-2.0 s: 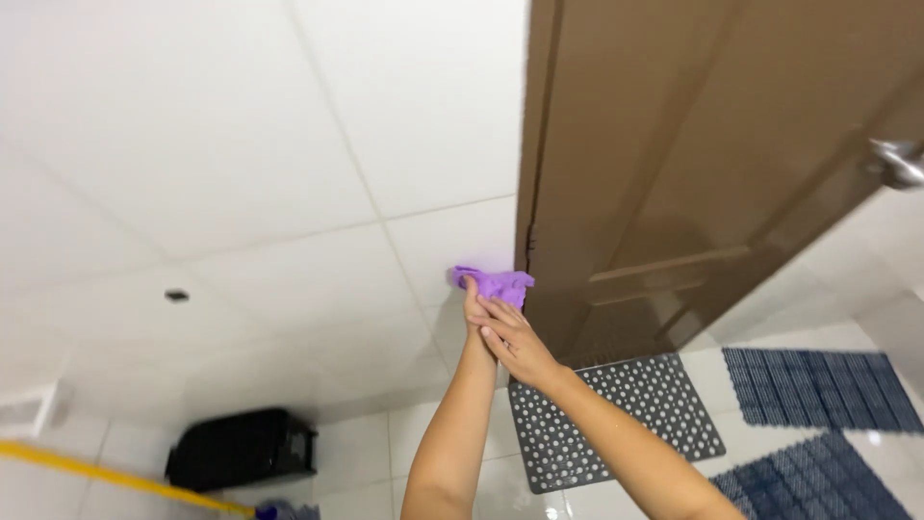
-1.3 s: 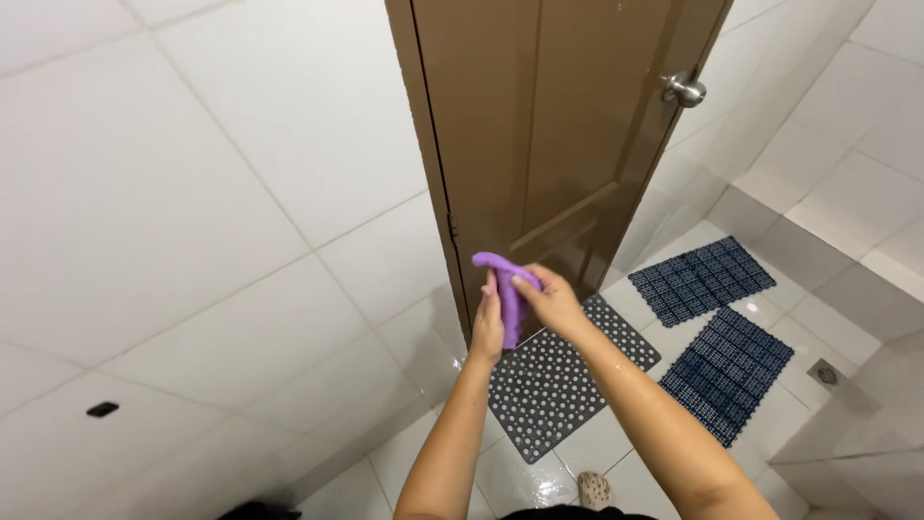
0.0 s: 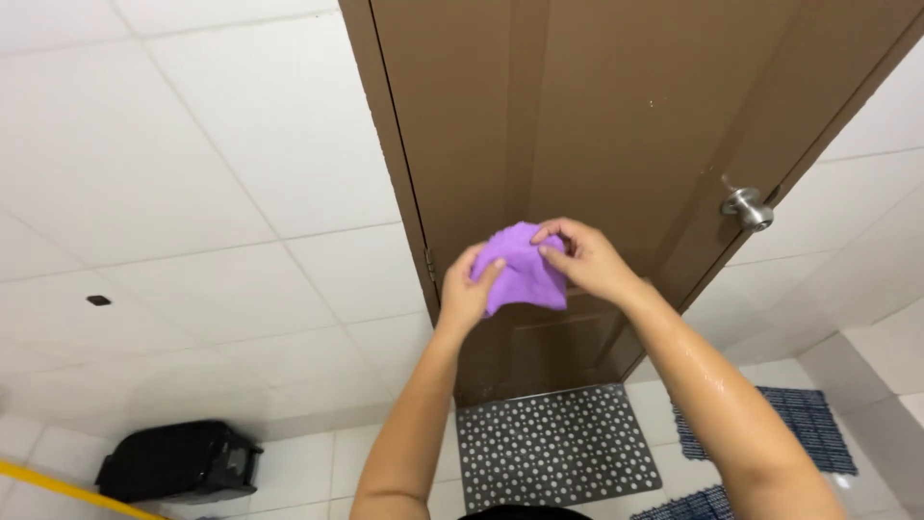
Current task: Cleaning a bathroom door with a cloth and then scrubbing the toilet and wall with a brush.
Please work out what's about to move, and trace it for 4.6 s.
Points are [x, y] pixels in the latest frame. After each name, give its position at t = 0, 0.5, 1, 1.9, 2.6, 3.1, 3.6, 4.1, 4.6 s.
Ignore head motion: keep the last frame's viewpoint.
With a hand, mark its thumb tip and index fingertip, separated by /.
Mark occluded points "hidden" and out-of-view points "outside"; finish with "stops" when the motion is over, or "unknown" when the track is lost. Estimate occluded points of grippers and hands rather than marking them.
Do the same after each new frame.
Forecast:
purple cleaning cloth: [521, 269] [530, 25] [465, 17] [500, 283] [546, 45] [588, 102] [556, 306] [639, 151] [772, 126]
right hand: [550, 239]/[541, 233] outside outside [524, 302]/[528, 262] [519, 71]/[535, 12] [570, 179]/[597, 125] [551, 342]/[561, 307] [616, 222]/[644, 166] [756, 147]/[771, 119]

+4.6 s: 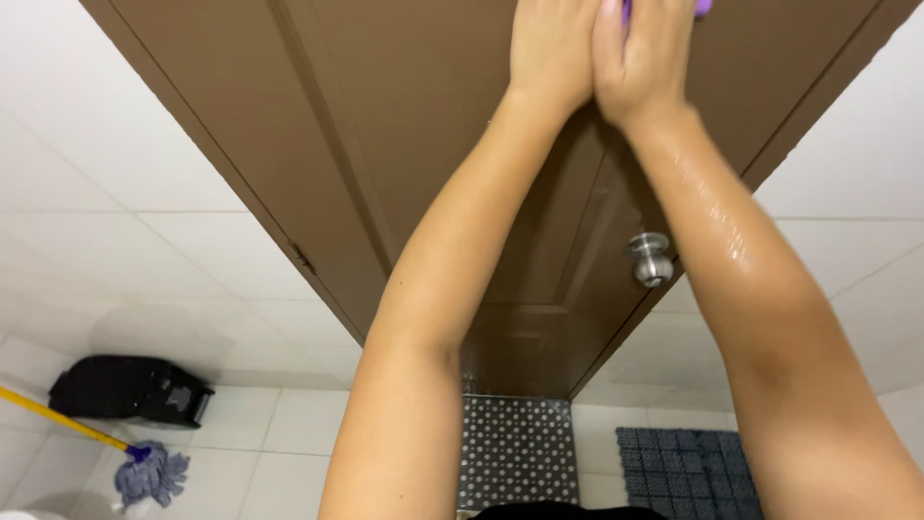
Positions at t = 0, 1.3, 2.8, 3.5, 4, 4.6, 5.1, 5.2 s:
purple cleaning cloth: [630, 10] [566, 77] [476, 291] [526, 279] [443, 324] [465, 404] [267, 416] [255, 413]
left hand: [604, 30]/[597, 2] [661, 70]/[645, 71] [510, 311]/[498, 281] [540, 293]/[514, 269] [496, 323]/[455, 314] [512, 383]/[479, 375] [335, 425]/[311, 422] [335, 428]/[320, 409]
right hand: [597, 27]/outside [657, 63]/[668, 71] [486, 334]/[490, 291] [521, 329]/[502, 302] [474, 357]/[449, 343] [491, 433]/[471, 423] [291, 456]/[263, 461] [284, 453]/[256, 455]

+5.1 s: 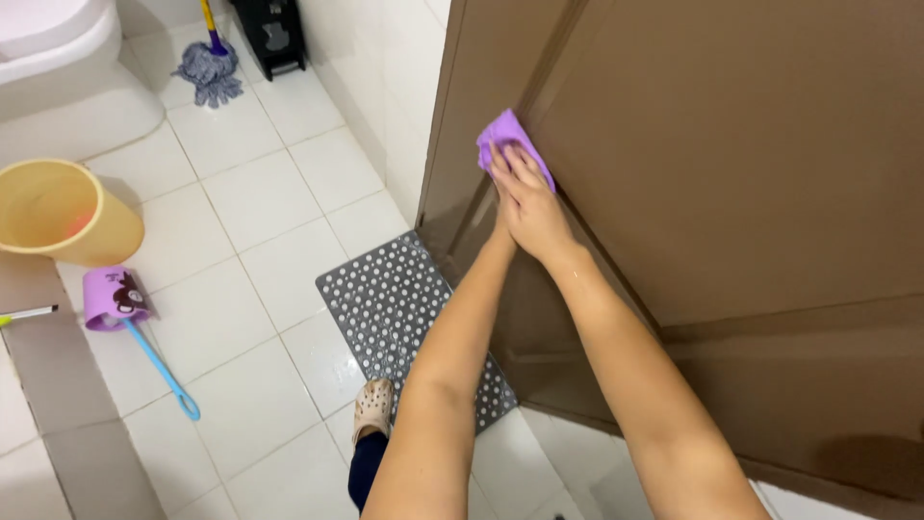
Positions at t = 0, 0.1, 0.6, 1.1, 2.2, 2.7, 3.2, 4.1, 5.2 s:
purple cleaning cloth: [511, 146] [512, 133] [537, 138] outside outside [597, 24] [633, 165] outside [596, 131]
left hand: [509, 215]/[507, 192] [517, 217]/[528, 192] [568, 178]/[542, 141] outside outside outside [586, 144]/[619, 138] outside [590, 108]/[607, 111]
right hand: [510, 191]/[496, 167] [507, 183]/[493, 158] [537, 172]/[531, 146] outside outside [614, 45]/[610, 53] [640, 182]/[639, 192] outside [601, 137]/[600, 131]

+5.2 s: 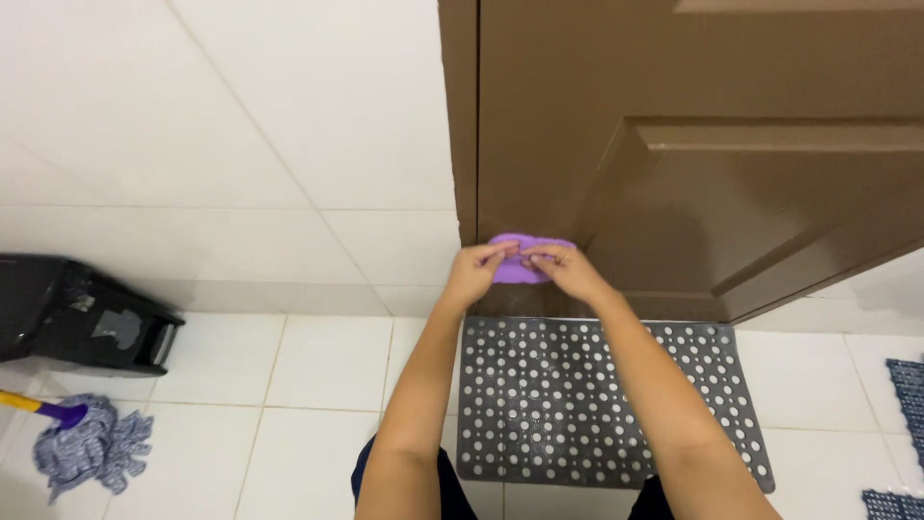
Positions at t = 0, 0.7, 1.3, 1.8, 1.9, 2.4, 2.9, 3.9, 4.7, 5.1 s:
purple cleaning cloth: [525, 257] [643, 161] [790, 213] [742, 232] [725, 218] [705, 295] outside [612, 376] outside outside
left hand: [503, 253]/[515, 240] [610, 186]/[631, 153] [781, 246]/[808, 214] [733, 270]/[758, 228] [710, 260]/[731, 219] [691, 306]/[711, 284] [879, 233]/outside [614, 424]/[630, 398] outside unknown
right hand: [533, 256]/[522, 251] [652, 168]/[649, 147] [759, 238]/[792, 210] [720, 244]/[751, 224] [705, 234]/[737, 210] [714, 297]/[719, 283] [892, 201]/outside [616, 391]/[624, 363] outside outside

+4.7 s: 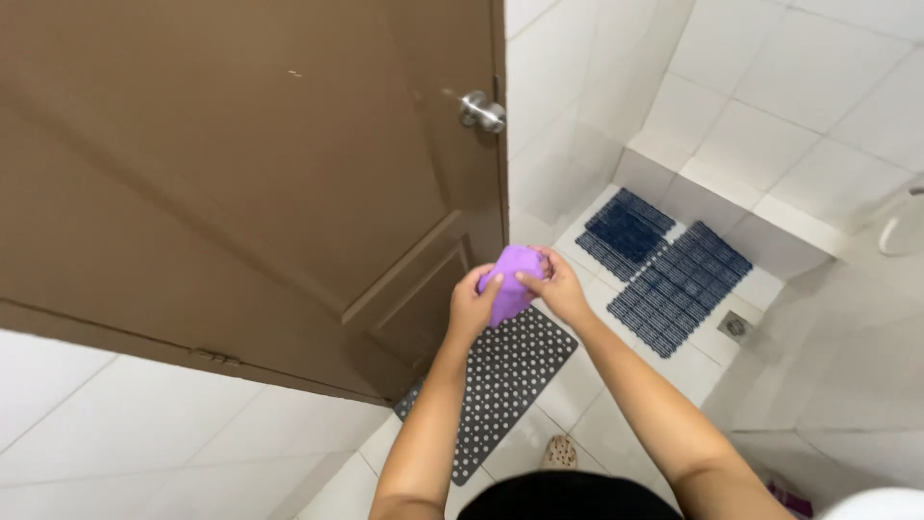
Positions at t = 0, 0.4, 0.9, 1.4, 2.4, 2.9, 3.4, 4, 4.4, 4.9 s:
purple cleaning cloth: [513, 280] [593, 254] [805, 394] outside outside outside outside outside outside outside
left hand: [499, 275]/[492, 261] [603, 235]/[612, 221] [829, 365]/[862, 363] outside outside outside outside outside outside outside
right hand: [519, 276]/[530, 244] [620, 287]/[627, 263] [811, 408]/[816, 393] outside outside outside outside outside outside outside

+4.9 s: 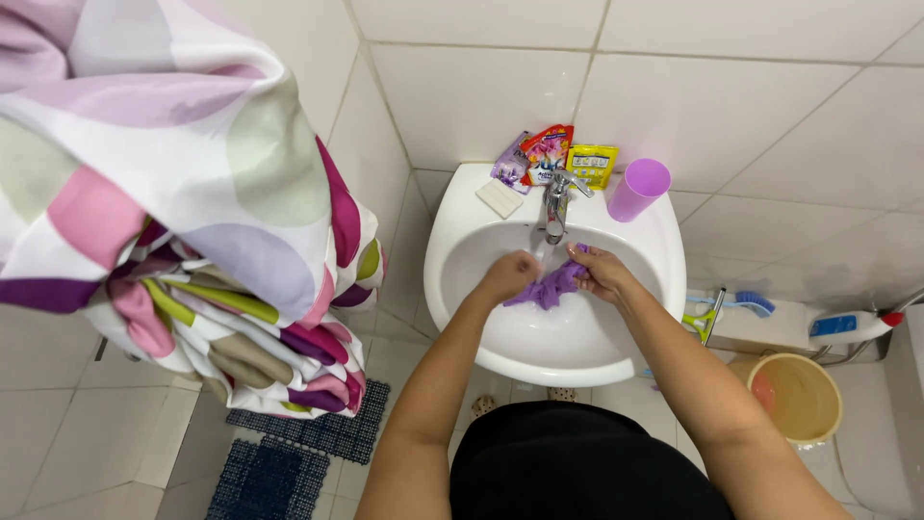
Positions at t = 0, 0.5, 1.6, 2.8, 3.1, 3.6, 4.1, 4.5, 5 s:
purple cleaning cloth: [553, 285] [559, 277] [571, 274] [535, 264] [547, 257] [523, 247] [532, 259] [543, 263] [538, 265]
chrome sink faucet handle: [573, 182] [573, 182] [573, 182] [573, 182] [573, 182] [573, 182] [573, 182] [573, 182] [560, 197]
left hand: [534, 258]/[532, 259] [567, 280]/[558, 277] [550, 280]/[537, 270] [526, 250]/[505, 245] [564, 271]/[545, 253] [533, 241]/[525, 242] [520, 264]/[502, 244] [531, 266]/[524, 258] [530, 264]/[527, 257]
right hand: [567, 244]/[568, 251] [568, 250]/[563, 251] [575, 250]/[570, 250] [541, 255]/[540, 247] [553, 224]/[534, 229] [535, 232]/[527, 233] [534, 246]/[530, 238] [559, 244]/[556, 237] [556, 236]/[562, 219]

